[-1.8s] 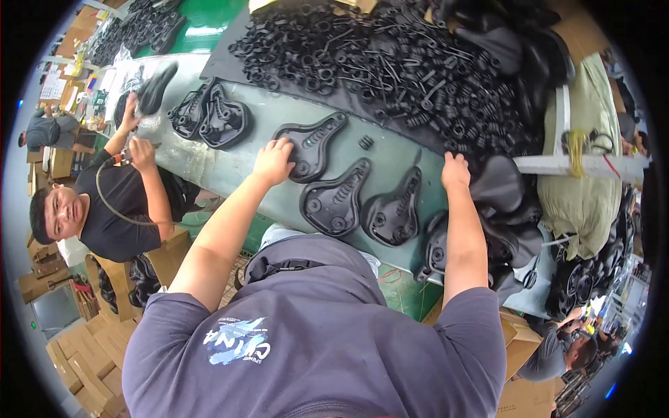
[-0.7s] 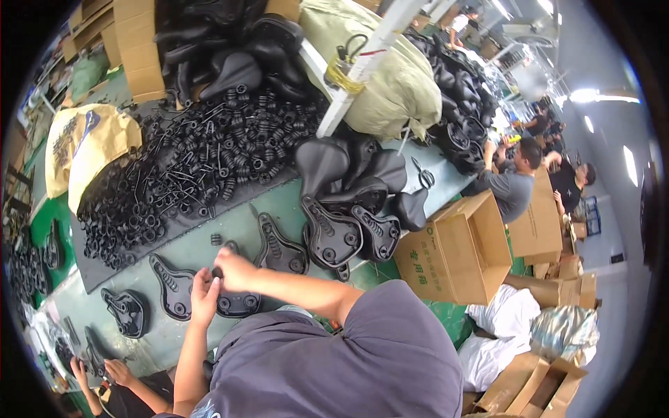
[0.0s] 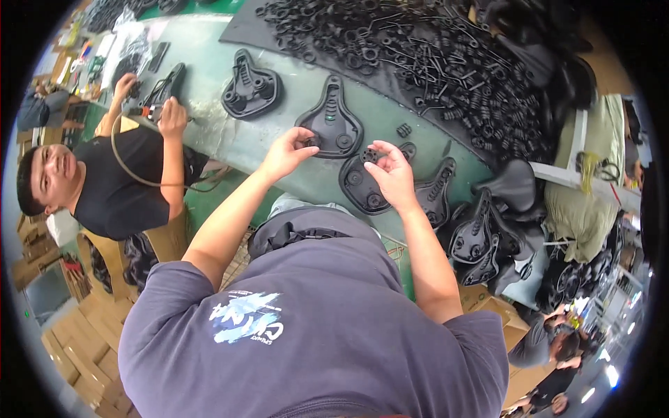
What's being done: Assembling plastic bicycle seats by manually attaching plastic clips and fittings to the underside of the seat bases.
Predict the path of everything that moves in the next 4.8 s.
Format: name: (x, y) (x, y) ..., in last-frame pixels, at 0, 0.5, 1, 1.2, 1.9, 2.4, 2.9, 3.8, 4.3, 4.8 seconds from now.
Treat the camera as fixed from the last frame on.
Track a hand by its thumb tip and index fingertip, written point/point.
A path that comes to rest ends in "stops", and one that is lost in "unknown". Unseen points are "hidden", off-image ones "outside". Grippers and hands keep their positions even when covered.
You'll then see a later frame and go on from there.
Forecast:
black coil spring: (370, 157) (342, 140) (343, 141) (343, 141) (343, 141) (343, 141) (343, 141) (343, 141) (343, 141) hidden
bent wire seat rail: hidden hidden hidden hidden hidden (449, 166) (442, 171) (402, 184) (388, 147) (326, 115)
bent wire seat rail: hidden hidden hidden hidden hidden (463, 171) (462, 176) (433, 161) stops
curved black plastic clip: hidden hidden hidden (335, 65) (297, 81) (264, 139) (269, 130) (314, 138) stops
curved black plastic clip: hidden hidden hidden hidden (311, 68) (307, 82) stops
left hand: (312, 149)/(310, 137) (311, 139)/(312, 132) (312, 80)/(303, 76) (347, 65)/(331, 65) (295, 88)/(288, 91) (252, 143)/(254, 140) (266, 144)/(262, 134) (309, 149)/(319, 134) (313, 148)/(318, 129) (313, 147)/(316, 128)
right hand: (365, 165)/(372, 143) (336, 146)/(337, 139) (419, 98)/(424, 86) (468, 100)/(479, 92) (514, 68)/(511, 65) (474, 160)/(474, 162) (401, 171)/(408, 163) (398, 192)/(419, 180) (391, 136)/(387, 137) (340, 99)/(341, 99)

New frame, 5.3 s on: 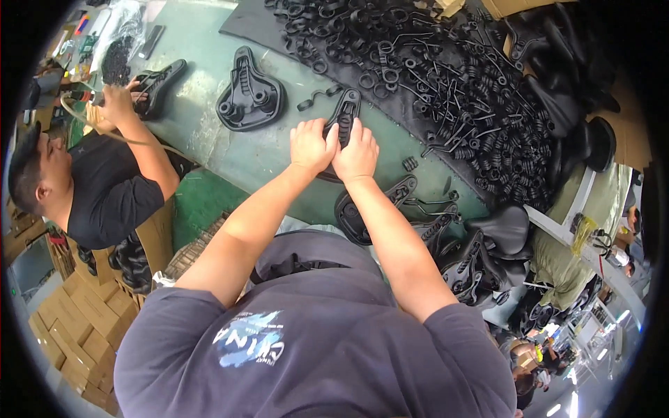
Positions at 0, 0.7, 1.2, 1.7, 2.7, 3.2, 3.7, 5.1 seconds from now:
black bicycle seat base: (341, 131) (254, 137) (258, 129) stops
black bicycle seat base: (361, 214) (361, 214) (361, 214) (348, 185) (363, 187) (354, 182) stops
black coil spring: hidden hidden hidden hidden (353, 177) (334, 194) stops
black coil spring: hidden hidden hidden (468, 147) (388, 165) (362, 203) stops
bent wire seat rail: (429, 206) (429, 206) (429, 206) (429, 206) (429, 206) (429, 206) (429, 206) (424, 223)
curved black plastic clip: (317, 97) (317, 97) (317, 97) (317, 97) (317, 97) (317, 97) (317, 97) (337, 139)
left hand: (339, 127)/(325, 120) (234, 133)/(234, 119) (349, 180)/(352, 162) (326, 177)/(324, 165) (355, 194)/(358, 174) (330, 203)/(341, 190) (332, 202)/(334, 191) (324, 154)/(324, 134)
right hand: (334, 133)/(358, 116) (414, 233)/(438, 228) (443, 212)/(453, 210) (444, 155)/(460, 147) (380, 179)/(385, 160) (361, 213)/(367, 196) (364, 215)/(366, 199) (408, 231)/(432, 215)

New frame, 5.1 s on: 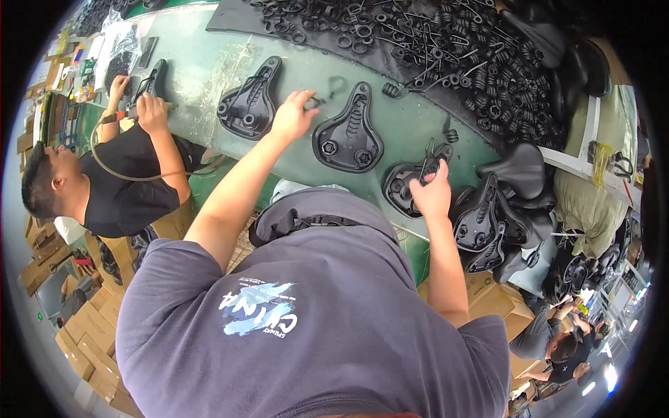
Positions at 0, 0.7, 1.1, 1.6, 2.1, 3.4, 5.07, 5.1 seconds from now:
black bicycle seat base: (348, 136) (348, 125) (357, 113) (312, 136) (254, 90) stops
black bicycle seat base: (410, 186) (410, 186) (410, 186) (415, 180) (352, 144) stops
black coil spring: (391, 91) (391, 91) (391, 91) (391, 91) (391, 91) (348, 137) (327, 154) (327, 154)
black coil spring: (452, 136) (452, 136) (452, 136) (452, 136) (454, 130) (379, 157) (360, 168) (360, 168)
bent wire seat rail: (429, 165) (351, 117) (360, 103) hidden hidden hidden hidden hidden
curved black plastic clip: (324, 96) (334, 145) hidden hidden hidden hidden hidden hidden
left hand: (315, 113)/(311, 95) (331, 161)/(339, 139) (356, 120)/(343, 110) (288, 136)/(281, 135) (241, 135)/(245, 135) (343, 148)/(355, 128) (327, 87)/(325, 89) (325, 95)/(326, 97)
right hand: (415, 180)/(438, 160) (344, 122)/(370, 109) (349, 123)/(372, 102) (424, 177)/(442, 175) (437, 134)/(449, 128) (365, 161)/(379, 138) (433, 64)/(427, 50) (438, 65)/(433, 48)

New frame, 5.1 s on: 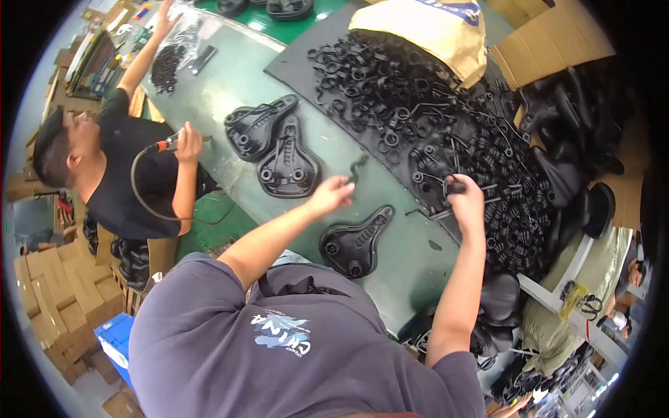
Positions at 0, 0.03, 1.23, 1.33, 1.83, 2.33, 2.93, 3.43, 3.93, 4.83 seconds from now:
black bicycle seat base: (355, 245) (355, 245) (355, 245) (356, 245) (356, 241) (360, 237) (290, 171) stops
black bicycle seat base: (444, 330) (444, 330) (444, 330) (444, 330) (444, 330) (444, 330) (444, 330) (444, 330) (432, 329) (323, 245)
black bicycle seat base: hidden hidden hidden hidden hidden hidden (413, 335) (413, 335) (413, 335) (399, 272)
black bicycle seat base: (446, 356) (446, 356) (446, 356) (446, 356) (446, 356) (446, 356) (443, 353) (445, 345) (447, 341) (442, 301)
bent wire seat rail: (444, 183) (444, 183) (407, 278) (399, 273) (358, 234) (369, 229) hidden hidden hidden hidden
curved black plastic clip: (355, 170) (353, 177) (341, 223) (335, 244) (335, 246) hidden hidden hidden hidden hidden
left hand: (350, 182)/(347, 181) (346, 189)/(346, 189) (332, 231)/(342, 216) (329, 252)/(342, 237) (329, 258)/(341, 242) (359, 223)/(353, 212) (271, 166)/(269, 162) (405, 278)/(401, 258) (423, 309)/(415, 289) (315, 225)/(316, 208)
right hand: (450, 193)/(450, 176) (454, 196)/(455, 178) (394, 287)/(419, 276) (392, 276)/(410, 268) (353, 233)/(380, 226) (355, 237)/(381, 225) (457, 360)/(456, 367) (416, 335)/(438, 332) (429, 329)/(444, 333) (407, 268)/(431, 269)

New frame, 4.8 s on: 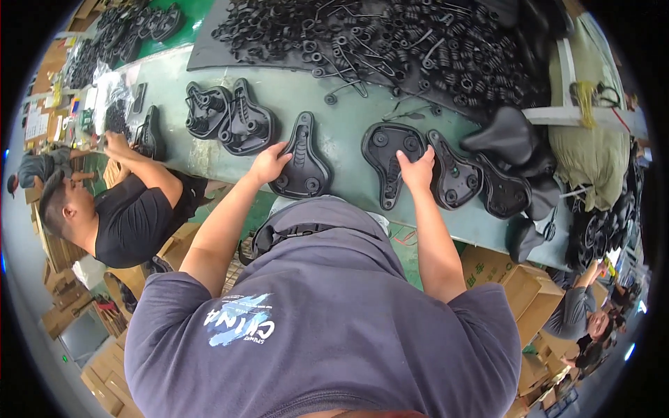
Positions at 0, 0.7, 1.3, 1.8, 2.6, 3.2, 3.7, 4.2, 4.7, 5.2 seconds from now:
black bicycle seat base: (300, 164) (329, 141) (329, 141) (329, 141) (329, 141) (332, 146) (322, 140) stops
black coil spring: hidden hidden (335, 67) (292, 97) (302, 133) (309, 159) (309, 159) (309, 159) hidden hidden
black coil spring: hidden hidden (382, 95) (382, 117) (337, 177) (340, 151) (340, 151) (340, 151) (340, 151) hidden
bent wire seat rail: hidden hidden hidden hidden hidden (363, 179) (403, 137) (408, 137) (385, 124) (316, 132)
curved black plastic clip: hidden hidden hidden hidden hidden hidden hidden (302, 57) (308, 160) (306, 159)
left hand: (290, 155)/(285, 142) (327, 95)/(322, 82) (343, 77)/(332, 66) (302, 101)/(295, 89) (326, 179)/(325, 169) (315, 153)/(305, 143) (309, 77)/(297, 74) (304, 59)/(301, 58) (308, 157)/(309, 152) (308, 171)/(309, 152)
right hand: (401, 153)/(429, 145) (396, 105)/(392, 96) (370, 97)/(386, 88) (373, 123)/(380, 109) (333, 182)/(333, 171) (378, 170)/(371, 163) (393, 148)/(396, 135) (390, 156)/(416, 139) (375, 136)/(393, 122) (309, 133)/(325, 119)

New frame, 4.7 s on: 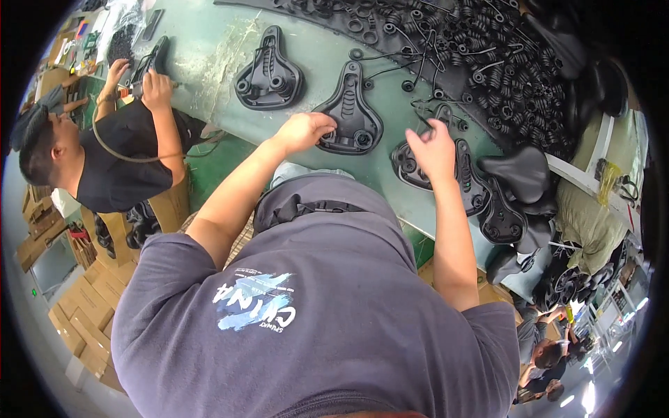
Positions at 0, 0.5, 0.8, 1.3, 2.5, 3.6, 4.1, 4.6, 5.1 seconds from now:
black bicycle seat base: (347, 115) (344, 114) (348, 108) (344, 112) (258, 74) stops
black bicycle seat base: (418, 159) (418, 159) (418, 159) (418, 159) (361, 126) (357, 122) (367, 116) stops
black coil spring: hidden hidden hidden hidden hidden (332, 132) (345, 126) stops
black coil spring: hidden hidden hidden hidden (442, 65) (364, 146) (381, 141) stops
bent wire seat rail: (420, 123) (345, 107) (349, 99) hidden hidden hidden hidden hidden hidden
bent wire seat rail: (439, 109) (439, 109) (439, 109) (439, 109) (439, 109) (439, 109) (439, 109) (450, 110) (426, 152)
curved black plastic clip: hidden hidden hidden hidden hidden hidden hidden (328, 23) (308, 102)
left hand: (329, 131)/(331, 126) (326, 146)/(332, 125) (346, 110)/(329, 95) (318, 112)/(309, 106) (350, 120)/(351, 103) (331, 142)/(340, 129) (361, 51)/(349, 44) (334, 36)/(324, 26) (298, 132)/(302, 111)
right hand: (407, 133)/(428, 123) (337, 106)/(358, 95) (341, 113)/(362, 90) (424, 130)/(441, 121) (434, 72)/(446, 63) (355, 155)/(355, 151) (420, 117)/(428, 105) (434, 110)/(440, 108) (424, 164)/(437, 159)

